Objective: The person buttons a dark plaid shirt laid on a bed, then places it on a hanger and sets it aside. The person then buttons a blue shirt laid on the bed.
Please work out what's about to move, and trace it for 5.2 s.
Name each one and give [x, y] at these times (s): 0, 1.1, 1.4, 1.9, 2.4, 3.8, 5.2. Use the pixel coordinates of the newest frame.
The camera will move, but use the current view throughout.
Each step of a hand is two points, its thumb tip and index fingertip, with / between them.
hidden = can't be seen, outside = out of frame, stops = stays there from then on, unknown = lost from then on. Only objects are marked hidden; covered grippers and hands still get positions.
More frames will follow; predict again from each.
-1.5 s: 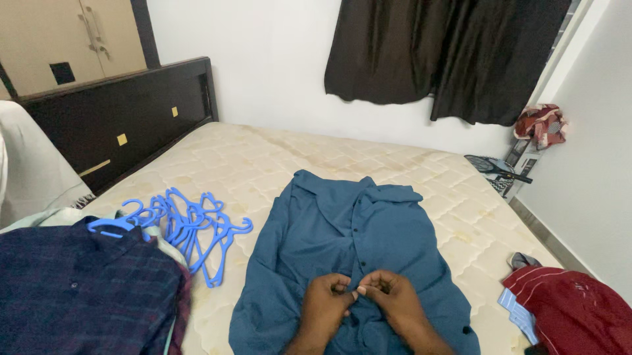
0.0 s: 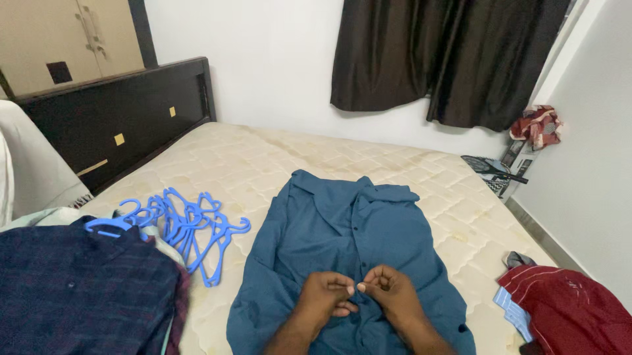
left hand: [350, 289]/[353, 286] [351, 285]/[351, 288] [350, 285]/[355, 281] [353, 289]/[354, 287] [361, 292]/[349, 291] [280, 291]/[276, 277] [355, 279]/[354, 276]
right hand: [362, 286]/[365, 284] [358, 293]/[358, 287] [360, 288]/[360, 285] [363, 287]/[362, 284] [371, 280]/[371, 274] [392, 298]/[400, 276] [363, 278]/[361, 272]

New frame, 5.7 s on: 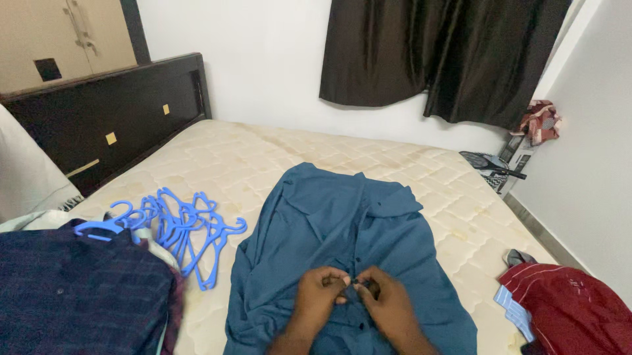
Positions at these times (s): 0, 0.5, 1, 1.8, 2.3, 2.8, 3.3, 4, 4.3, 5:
right hand: [357, 287]/[360, 282] [352, 298]/[355, 291] [356, 290]/[354, 286] [355, 289]/[359, 286] [353, 288]/[351, 269] [354, 290]/[357, 283] [356, 287]/[359, 283] [359, 289]/[360, 284] [358, 292]/[359, 283] [358, 298]/[356, 287]

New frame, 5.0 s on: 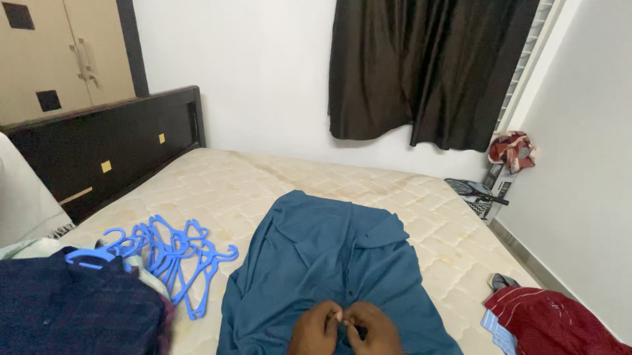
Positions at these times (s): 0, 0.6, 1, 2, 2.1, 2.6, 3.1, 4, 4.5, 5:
teal blue button-up shirt: [334, 279] [334, 278] [331, 281] [333, 287] [331, 286] [332, 284] [334, 285] [332, 287] [332, 289] [334, 292]
left hand: [335, 316]/[337, 315] [285, 316]/[288, 299] [270, 344]/[274, 319] [342, 313]/[337, 318] [342, 314]/[337, 318] [343, 317]/[338, 316] [341, 315]/[339, 315] [337, 320]/[337, 313] [334, 314]/[341, 315] [341, 318]/[342, 322]
right hand: [350, 326]/[348, 315] [347, 319]/[364, 297] [369, 325]/[373, 305] [350, 327]/[350, 319] [350, 330]/[349, 319] [356, 317]/[354, 309] [354, 319]/[350, 304] [346, 324]/[348, 322] [348, 322]/[350, 320] [346, 326]/[345, 299]

